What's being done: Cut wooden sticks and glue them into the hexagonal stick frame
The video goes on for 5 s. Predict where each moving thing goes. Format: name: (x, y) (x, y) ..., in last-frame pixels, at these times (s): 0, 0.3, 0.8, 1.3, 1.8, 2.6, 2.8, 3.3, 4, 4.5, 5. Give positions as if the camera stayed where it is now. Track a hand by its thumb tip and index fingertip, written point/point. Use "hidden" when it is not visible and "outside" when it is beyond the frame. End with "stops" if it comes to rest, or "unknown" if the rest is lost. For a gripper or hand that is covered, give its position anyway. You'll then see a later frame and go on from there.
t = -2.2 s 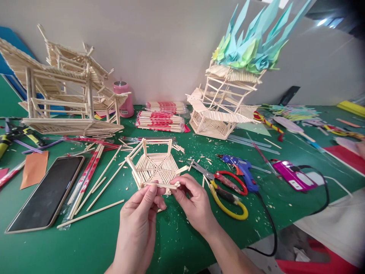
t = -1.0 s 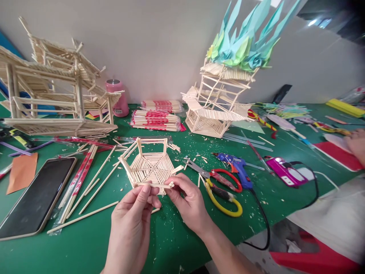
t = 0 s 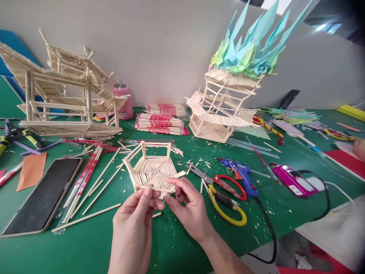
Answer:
left hand: (157, 187)/(156, 191) (157, 186)/(155, 191) (161, 188)/(160, 194) (162, 186)/(160, 193) (162, 184)/(160, 192) (161, 184)/(160, 189) (162, 182)/(158, 186) (161, 181)/(158, 185) (158, 188)/(157, 190) (136, 181)/(140, 170) (148, 183)/(155, 178)
right hand: (166, 195)/(165, 184) (165, 192)/(164, 187) (165, 191)/(165, 191) (166, 190)/(164, 188) (165, 190)/(163, 190) (165, 190)/(163, 191) (165, 190)/(162, 191) (164, 190)/(163, 192) (167, 190)/(164, 183) (169, 189)/(164, 186) (186, 189)/(188, 182)

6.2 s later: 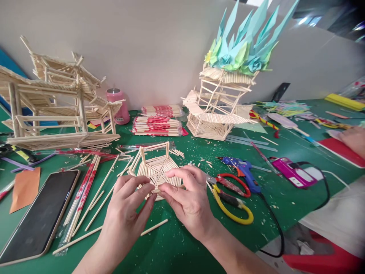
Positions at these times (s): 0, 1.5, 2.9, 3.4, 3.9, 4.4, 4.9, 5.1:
hexagonal wooden stick frame: (159, 169) (167, 168) (166, 173) (160, 174) (164, 172) (165, 170) (163, 173) (170, 175)
left hand: (152, 192)/(157, 189) (171, 191)/(177, 186) (166, 194)/(165, 173) (153, 195)/(155, 198) (158, 167)/(159, 179) (159, 163)/(158, 179) (153, 170)/(147, 169) (165, 164)/(163, 153)
right hand: (162, 187)/(160, 191) (184, 191)/(182, 180) (182, 191)/(180, 181) (179, 190)/(175, 193) (185, 170)/(184, 180) (184, 166)/(181, 171) (181, 158)/(182, 173) (182, 162)/(182, 176)

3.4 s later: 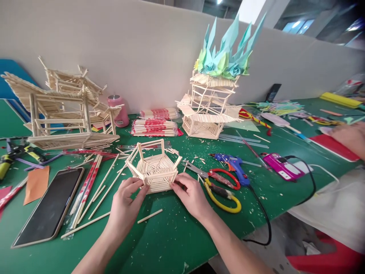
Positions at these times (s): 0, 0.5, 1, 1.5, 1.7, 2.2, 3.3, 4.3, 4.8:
hexagonal wooden stick frame: (155, 167) (157, 163) (157, 161) (155, 163) (161, 165) (166, 168) (164, 171) (157, 170) (156, 171)
left hand: (148, 184)/(150, 188) (151, 158)/(152, 170) (151, 154)/(151, 169) (146, 160)/(142, 161) (156, 155)/(154, 145) (164, 151)/(169, 144) (163, 147)/(166, 156) (134, 165)/(136, 154) (142, 163)/(137, 153)
right hand: (172, 181)/(168, 184) (175, 161)/(174, 170) (174, 157)/(172, 163) (170, 151)/(172, 163) (171, 153)/(172, 166) (171, 159)/(171, 170) unknown

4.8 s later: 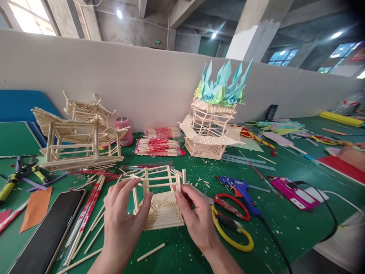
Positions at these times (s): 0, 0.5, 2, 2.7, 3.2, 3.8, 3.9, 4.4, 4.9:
hexagonal wooden stick frame: (160, 201) (162, 200) (170, 200) (177, 201) (170, 199) (164, 200) (160, 203) (152, 203) (161, 201)
left hand: (146, 191)/(142, 181) (149, 187)/(150, 176) (166, 193)/(167, 196) (173, 195)/(175, 196) (162, 193)/(163, 193) (150, 194)/(152, 194) (144, 199)/(145, 197) (134, 219)/(135, 216) (137, 200)/(141, 198)
right hand: (177, 192)/(175, 201) (177, 192)/(174, 201) (193, 191)/(186, 190) (198, 194)/(191, 192) (191, 194)/(185, 200) (182, 200)/(176, 203) (175, 205)/(170, 210) (165, 225)/(162, 236) (155, 243)/(149, 224)

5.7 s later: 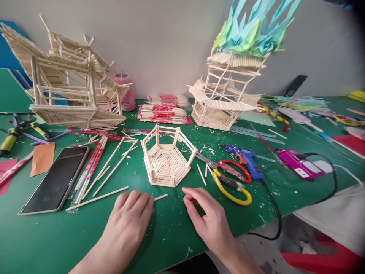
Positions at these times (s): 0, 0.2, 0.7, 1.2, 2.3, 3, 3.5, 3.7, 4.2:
short wooden stick: (159, 198) (159, 198) (173, 208) (179, 184) (165, 179) (170, 178) (159, 174) (154, 172) (166, 156)
left hand: (146, 207)/(152, 204) (144, 205)/(149, 209) (154, 215)/(163, 211) (148, 220)/(156, 202) (167, 181)/(168, 183) (172, 177)/(174, 187) unknown
right hand: (189, 199)/(182, 192) (188, 200)/(180, 193) (178, 203)/(174, 207) (197, 183)/(185, 183) (171, 179)/(167, 177) (173, 179)/(168, 176) (174, 178)/(169, 174) (173, 178)/(168, 175) (173, 177)/(168, 178)

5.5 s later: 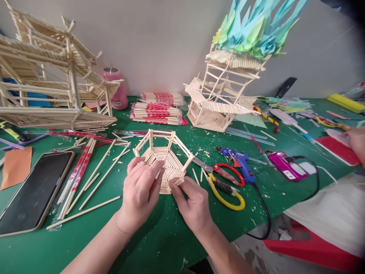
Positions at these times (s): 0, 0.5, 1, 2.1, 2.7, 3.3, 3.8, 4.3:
short wooden stick: (159, 172) (159, 174) (175, 203) (167, 185) stops
left hand: (158, 170)/(168, 166) (158, 172)/(169, 167) (174, 197)/(179, 212) (170, 184)/(173, 190) (171, 183)/(173, 186) (171, 185)/(170, 186) (170, 184)/(172, 187) (171, 184)/(174, 188)

